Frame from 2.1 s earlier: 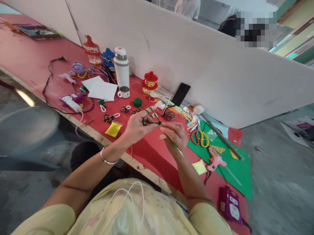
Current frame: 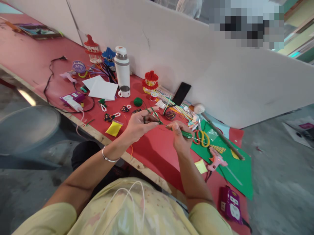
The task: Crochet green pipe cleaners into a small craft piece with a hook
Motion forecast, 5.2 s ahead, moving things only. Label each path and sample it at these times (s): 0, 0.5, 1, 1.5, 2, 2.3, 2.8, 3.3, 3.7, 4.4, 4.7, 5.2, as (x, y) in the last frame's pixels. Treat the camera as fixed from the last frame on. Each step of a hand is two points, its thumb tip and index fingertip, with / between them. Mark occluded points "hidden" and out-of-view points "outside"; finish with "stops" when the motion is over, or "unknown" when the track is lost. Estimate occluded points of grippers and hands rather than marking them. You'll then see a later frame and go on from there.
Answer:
green-handled crochet hook: (182, 132) (178, 135) (179, 135) (181, 132) (180, 133) (179, 133) (178, 133) (177, 132) (172, 134) (172, 136) (172, 137) (176, 129)
left hand: (161, 125)/(158, 109) (159, 122)/(157, 110) (160, 123)/(158, 111) (159, 122)/(157, 110) (159, 121)/(156, 110) (160, 121)/(156, 110) (161, 123)/(156, 106) (163, 128)/(157, 105) (161, 125)/(153, 103) (163, 123)/(152, 104) (165, 123)/(154, 104) (164, 126)/(160, 108)
right hand: (174, 124)/(168, 128) (167, 131)/(164, 129) (168, 132)/(166, 128) (172, 127)/(168, 126) (170, 128)/(166, 127) (169, 128)/(166, 126) (168, 130)/(165, 126) (166, 127)/(163, 124) (161, 129)/(160, 125) (163, 129)/(161, 125) (165, 129)/(163, 124) (170, 128)/(167, 124)

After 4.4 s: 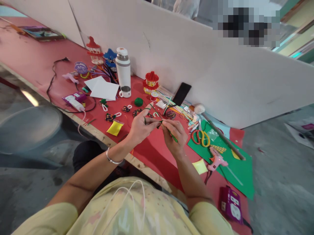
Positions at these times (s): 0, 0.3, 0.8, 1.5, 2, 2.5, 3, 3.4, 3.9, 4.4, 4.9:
green-handled crochet hook: (172, 135) (171, 135) (176, 128) (178, 125) (177, 128) (179, 126) (180, 125) (177, 130) (170, 141) (169, 140) (168, 139)
left hand: (163, 122)/(152, 104) (165, 122)/(155, 104) (164, 125)/(160, 108) (162, 126)/(161, 111) (163, 122)/(154, 103) (163, 121)/(156, 104) (161, 123)/(158, 106) (158, 121)/(156, 104) stops
right hand: (163, 128)/(161, 124) (165, 128)/(164, 123) (170, 127)/(167, 123) (174, 123)/(170, 126) (169, 123)/(166, 121) (173, 122)/(168, 122) (173, 122)/(170, 125) (168, 125)/(164, 125) (161, 131)/(159, 129) (160, 130)/(158, 125) (160, 129)/(158, 124)

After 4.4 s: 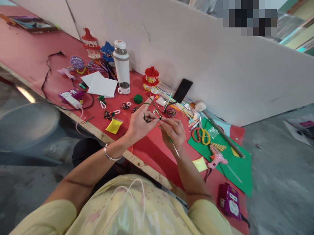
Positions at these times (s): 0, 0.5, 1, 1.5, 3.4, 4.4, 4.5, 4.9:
green-handled crochet hook: (170, 138) (169, 138) (172, 135) (176, 134) (154, 120) (159, 128) (159, 129) (159, 133)
small green crochet piece: (160, 119) (160, 120) (159, 119) (157, 120) (140, 112) (135, 121) stops
left hand: (162, 121)/(154, 99) (162, 120)/(154, 101) (163, 121)/(154, 101) (160, 121)/(154, 103) (137, 113)/(138, 98) (133, 121)/(143, 107) (133, 122)/(144, 108) (131, 122)/(144, 111)
right hand: (160, 129)/(158, 124) (160, 127)/(159, 122) (160, 128)/(158, 124) (161, 129)/(160, 126) (151, 113)/(144, 111) (148, 126)/(145, 123) (148, 127)/(145, 124) (145, 131)/(142, 127)

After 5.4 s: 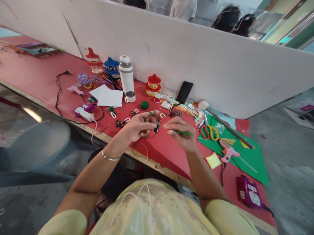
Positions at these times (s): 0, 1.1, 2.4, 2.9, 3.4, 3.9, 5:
green-handled crochet hook: (181, 133) (182, 133) (177, 136) (181, 121) (182, 123) stops
small green crochet piece: (156, 127) (156, 128) (165, 125) (164, 123) (165, 125) stops
left hand: (158, 126)/(159, 113) (156, 130)/(163, 119) (171, 127)/(165, 113) (165, 125)/(163, 113) unknown
right hand: (167, 132)/(165, 128) (170, 134)/(168, 132) (167, 126)/(167, 123) (174, 120)/(170, 120) (176, 123)/(172, 124) stops

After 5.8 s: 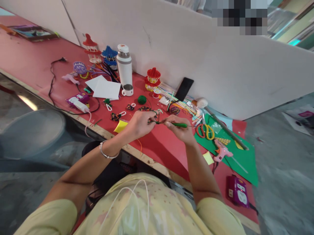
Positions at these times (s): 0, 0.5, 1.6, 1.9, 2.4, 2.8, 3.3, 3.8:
green-handled crochet hook: (178, 125) (170, 134) (175, 128) (179, 124) (178, 123) (176, 125) stops
left hand: (153, 123)/(155, 125) (162, 120)/(160, 109) (157, 122)/(157, 113) (157, 123)/(157, 120) (159, 121)/(160, 113) (161, 121)/(161, 113) (154, 106)/(159, 114) (159, 119)/(160, 112)
right hand: (166, 124)/(163, 126) (160, 127)/(159, 124) (162, 126)/(159, 124) (169, 123)/(165, 124) (170, 120)/(167, 120) (169, 122)/(164, 121) (164, 123)/(161, 120) (166, 123)/(163, 121)

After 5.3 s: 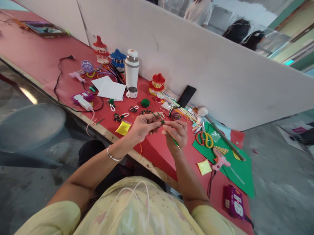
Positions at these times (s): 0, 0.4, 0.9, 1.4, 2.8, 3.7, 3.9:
green-handled crochet hook: (173, 139) (175, 138) (173, 136) (175, 130) (184, 137) (185, 139) (185, 140)
left hand: (164, 123)/(163, 117) (163, 123)/(160, 124) (163, 124)/(161, 124) (163, 122)/(164, 113) (163, 124)/(164, 118) stops
right hand: (163, 131)/(162, 127) (164, 130)/(163, 126) (163, 126)/(162, 122) (166, 126)/(164, 122) (168, 134)/(167, 128) (170, 134)/(169, 130) (169, 134)/(169, 131)

